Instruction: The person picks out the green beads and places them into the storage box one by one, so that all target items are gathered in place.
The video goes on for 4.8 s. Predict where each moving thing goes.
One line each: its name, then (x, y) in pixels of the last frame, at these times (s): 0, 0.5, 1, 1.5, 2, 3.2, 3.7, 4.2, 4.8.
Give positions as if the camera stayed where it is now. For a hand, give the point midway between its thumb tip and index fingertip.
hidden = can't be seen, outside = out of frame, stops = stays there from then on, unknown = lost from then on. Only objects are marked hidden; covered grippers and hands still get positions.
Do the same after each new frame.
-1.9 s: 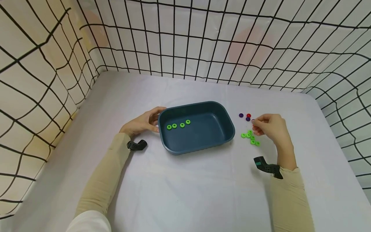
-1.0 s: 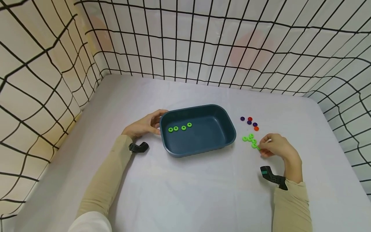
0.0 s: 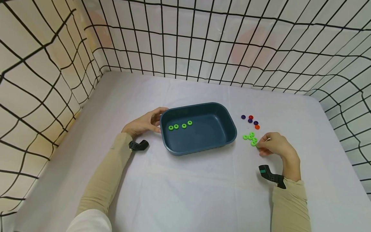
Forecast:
green ring bead: (257, 146) (258, 145) (259, 142) (259, 136) (252, 124) hidden (195, 121) stops
right hand: (260, 145) (260, 145) (262, 139) (261, 134) (255, 122) (198, 114) (198, 120) stops

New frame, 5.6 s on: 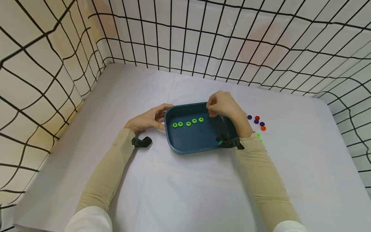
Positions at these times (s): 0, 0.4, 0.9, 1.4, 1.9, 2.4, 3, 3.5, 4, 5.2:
green ring bead: (261, 141) (261, 141) (261, 141) (260, 139) (260, 140) (260, 140) (260, 141) (260, 141) (259, 141) (226, 105)
right hand: (211, 109) (248, 110) (264, 132) (262, 139) (262, 140) (264, 142) (264, 141) (264, 141) (264, 141) (230, 106)

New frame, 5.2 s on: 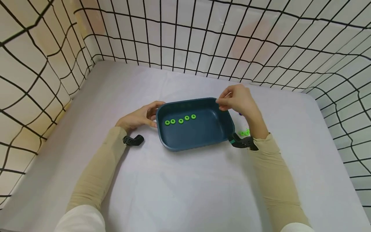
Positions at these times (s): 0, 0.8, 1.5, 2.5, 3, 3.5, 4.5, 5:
green ring bead: (217, 102) (200, 116) stops
green ring bead: (248, 131) (248, 131) (248, 131) (248, 131) (249, 130) (249, 130) (251, 123) (200, 103)
right hand: (221, 102) (202, 115) (205, 111) (258, 134) (253, 132) (253, 131) (254, 121) (204, 104)

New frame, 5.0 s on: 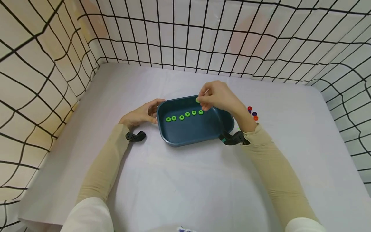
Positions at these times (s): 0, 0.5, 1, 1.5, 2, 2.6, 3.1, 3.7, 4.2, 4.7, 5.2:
green ring bead: (198, 100) (183, 113) (169, 125) stops
right hand: (202, 100) (176, 119) (171, 124) (170, 124) (170, 123) (195, 101) (254, 119) (250, 131) (251, 130) (252, 125) (253, 121)

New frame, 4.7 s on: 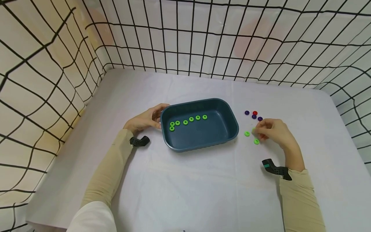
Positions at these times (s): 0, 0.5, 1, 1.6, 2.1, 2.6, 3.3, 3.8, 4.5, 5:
green ring bead: (254, 131) (255, 128) (227, 105) (187, 115) (179, 125) stops
right hand: (257, 129) (258, 126) (231, 105) (191, 116) (182, 125) (180, 126) (182, 124) (235, 113) (259, 139) (259, 140)

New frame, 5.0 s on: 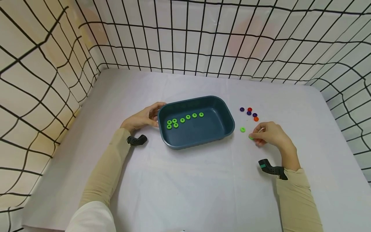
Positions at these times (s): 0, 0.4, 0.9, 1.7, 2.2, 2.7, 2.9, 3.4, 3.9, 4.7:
green ring bead: (251, 137) (250, 137) (250, 134) (212, 102) (196, 114) (182, 124) stops
right hand: (254, 136) (253, 136) (253, 132) (215, 102) (187, 120) (185, 123) (185, 123) (185, 123) (194, 112) (248, 125)

